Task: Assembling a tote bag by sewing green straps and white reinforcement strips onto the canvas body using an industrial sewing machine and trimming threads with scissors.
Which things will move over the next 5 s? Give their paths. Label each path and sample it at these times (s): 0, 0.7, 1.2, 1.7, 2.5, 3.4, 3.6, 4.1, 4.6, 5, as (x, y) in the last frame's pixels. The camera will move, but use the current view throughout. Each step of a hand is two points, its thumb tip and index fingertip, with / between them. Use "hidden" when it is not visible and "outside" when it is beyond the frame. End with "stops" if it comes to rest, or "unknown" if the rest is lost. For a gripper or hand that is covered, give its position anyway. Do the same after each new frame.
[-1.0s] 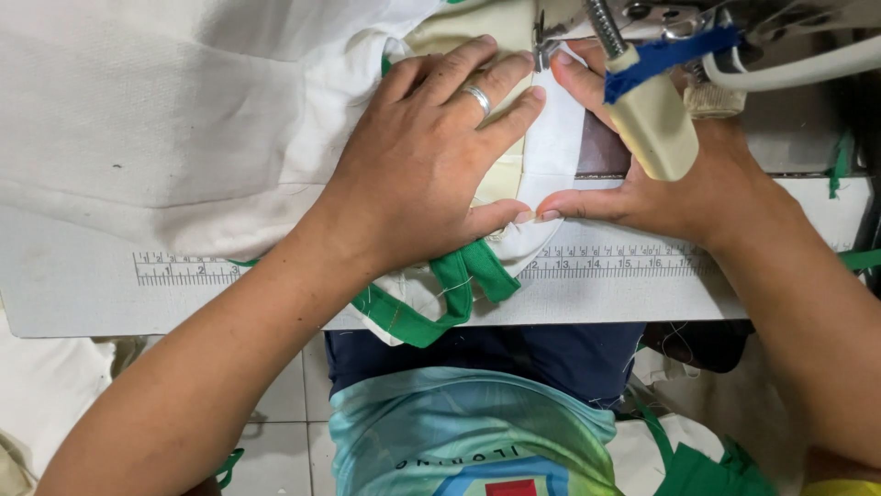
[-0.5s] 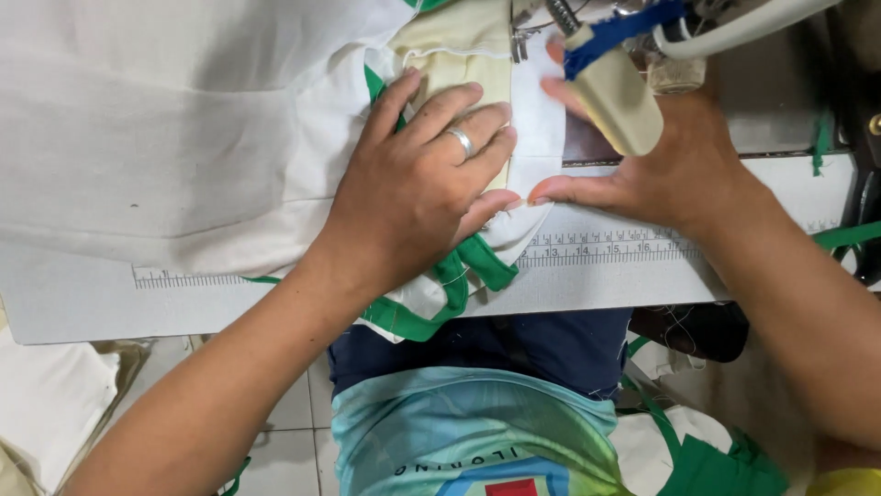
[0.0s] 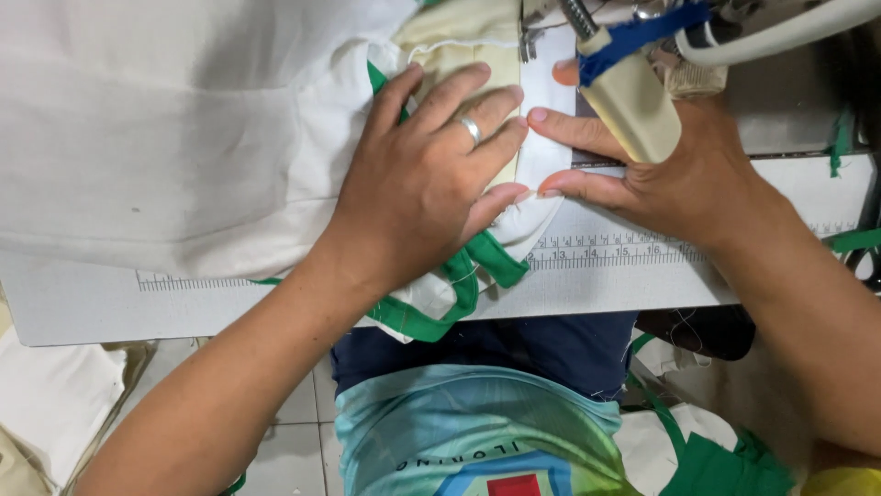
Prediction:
white canvas tote bag with green straps: (268, 152) (376, 152) (345, 265) (344, 272) (341, 279) (350, 269) (350, 269) (343, 299) (303, 302) (309, 296)
black tailor's scissors: (874, 145) (874, 145) (874, 145) (874, 145) (826, 61) (832, 203) (872, 172) (803, 144) stops
left hand: (517, 194)/(520, 130) (382, 229)/(251, 111) (599, 408)/(542, 326) (536, 249)/(520, 182) (479, 156)/(471, 179) (558, 425)/(547, 439) outside (512, 243)/(504, 165) (519, 114)/(499, 118) (527, 95)/(520, 96)
right hand: (551, 187)/(545, 122) (558, 152)/(544, 88) (533, 317)/(518, 296) (568, 350)/(538, 320) (793, 70)/(846, 49) (596, 131)/(648, 156) (663, 93)/(688, 83) (527, 139)/(556, 161) (541, 149)/(548, 171) (543, 152)/(548, 166)

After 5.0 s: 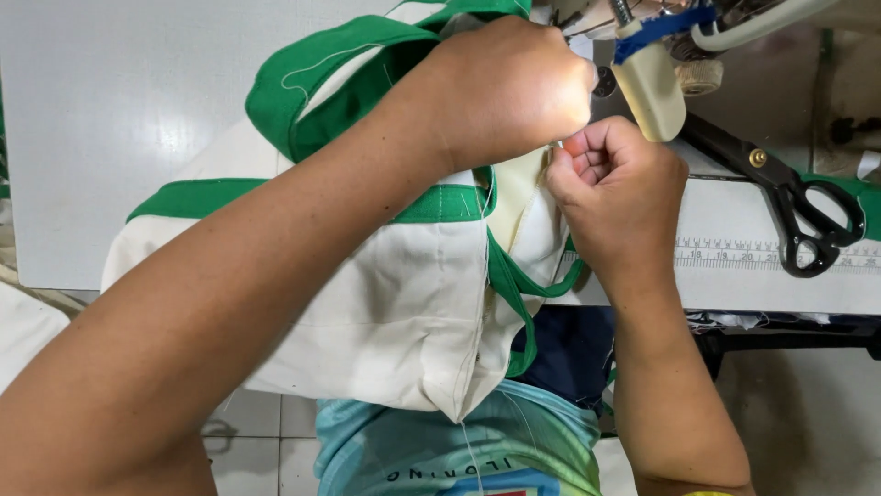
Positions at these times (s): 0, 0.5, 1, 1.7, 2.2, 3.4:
white canvas tote bag with green straps: (358, 241) (369, 241) (387, 235) (391, 214) (397, 200) (430, 228)
left hand: (546, 106)/(540, 106) (533, 194)/(541, 129) (532, 222)/(546, 156) (532, 208)/(544, 142) (539, 182)/(547, 114) (510, 269)/(508, 283)
right hand: (560, 153)/(564, 164) (575, 238)/(548, 218) (576, 295)/(574, 293) (566, 160)/(559, 98) (568, 136)/(568, 69) (630, 386)/(627, 379)

